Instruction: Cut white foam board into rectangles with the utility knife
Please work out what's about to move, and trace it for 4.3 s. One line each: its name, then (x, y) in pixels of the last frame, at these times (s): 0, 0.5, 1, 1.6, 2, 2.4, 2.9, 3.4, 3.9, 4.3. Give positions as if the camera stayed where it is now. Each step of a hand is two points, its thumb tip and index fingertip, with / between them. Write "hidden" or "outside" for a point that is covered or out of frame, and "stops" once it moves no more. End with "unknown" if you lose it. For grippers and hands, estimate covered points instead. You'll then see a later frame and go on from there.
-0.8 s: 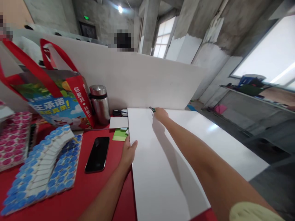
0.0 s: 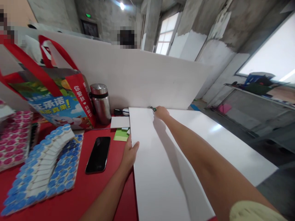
large white foam board: (188, 147) (188, 147) (188, 147) (191, 151) (193, 153) (194, 154) (196, 158) (202, 166) (194, 161) (197, 163)
green utility knife: (154, 109) (154, 110) (154, 110) (155, 111) (157, 112) (157, 112) (159, 114) (162, 116) (159, 114) (160, 117)
right hand: (155, 112)/(156, 112) (155, 113)/(155, 113) (152, 113)/(155, 113) (154, 114)/(156, 114) (155, 115)/(158, 114) (156, 116)/(158, 114) (157, 118)/(160, 116) (160, 121)/(162, 119) (158, 119)/(160, 116) (158, 122)/(161, 119)

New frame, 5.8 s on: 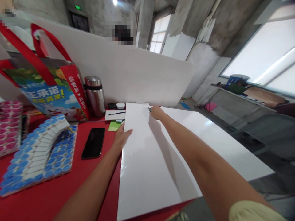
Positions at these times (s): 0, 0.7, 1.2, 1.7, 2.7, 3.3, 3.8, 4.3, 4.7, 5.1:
large white foam board: (182, 145) (183, 149) (183, 149) (183, 150) (182, 148) (185, 153) (189, 157) (184, 151) (184, 154) (181, 151)
green utility knife: (151, 110) (152, 114) (154, 117) (155, 122) (153, 117) (153, 122) (159, 131) (156, 131) (158, 134) (157, 134)
left hand: (134, 129)/(131, 124) (135, 130)/(131, 122) (135, 130)/(131, 123) (135, 131)/(130, 123) (140, 145)/(134, 139) (138, 149)/(134, 143) (139, 151)/(135, 145) (137, 149)/(133, 143) stops
right hand: (148, 115)/(151, 113) (154, 119)/(153, 119) (156, 122)/(154, 123) (158, 128)/(156, 128) (155, 124)/(154, 122) (155, 129)/(154, 129) (161, 139)/(159, 138) (159, 139)/(157, 139) (162, 142)/(159, 143) (160, 143)/(157, 141)

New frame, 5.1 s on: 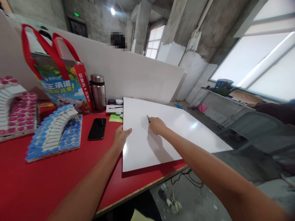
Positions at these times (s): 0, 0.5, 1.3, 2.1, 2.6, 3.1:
green utility knife: (150, 121) (151, 124) (153, 126) (155, 131) (154, 129) (155, 135)
left hand: (134, 128)/(131, 127) (135, 129)/(131, 128) (138, 131)/(134, 132) (141, 133)/(136, 132) stops
right hand: (153, 127)/(151, 127) (153, 130)/(152, 127) (150, 127)/(150, 126) (152, 130)/(153, 127) (154, 129)/(152, 130) (154, 135)/(153, 134)

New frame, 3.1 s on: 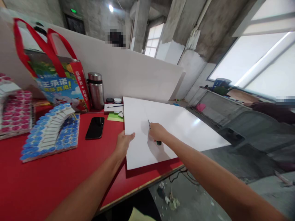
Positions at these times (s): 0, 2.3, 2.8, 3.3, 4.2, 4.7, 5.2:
large white foam board: (168, 128) (173, 128) (176, 132) (175, 131) (178, 132) (174, 126) (177, 124)
green utility knife: (154, 134) (160, 141) (161, 145) (164, 145) (163, 152) (162, 149) (160, 150)
left hand: (139, 132)/(135, 132) (143, 141)/(141, 143) (141, 141)/(139, 141) (144, 132)/(145, 134) (145, 134)/(141, 134) (144, 130)/(140, 130) (144, 131)/(139, 130)
right hand: (153, 133)/(152, 132) (157, 141)/(156, 136) (158, 147)/(158, 140) (161, 147)/(159, 139) (160, 146)/(158, 140) (160, 143)/(158, 135) (158, 144)/(158, 134)

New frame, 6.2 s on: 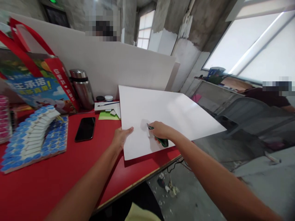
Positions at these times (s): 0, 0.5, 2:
large white foam board: (165, 117) (159, 114) (168, 126)
green utility knife: (158, 135) (155, 136) (150, 91)
left hand: (136, 127)/(132, 127) (134, 126)/(130, 127) (143, 126)/(141, 127)
right hand: (151, 133)/(148, 133) (149, 130)/(147, 130) (138, 93)/(147, 92)

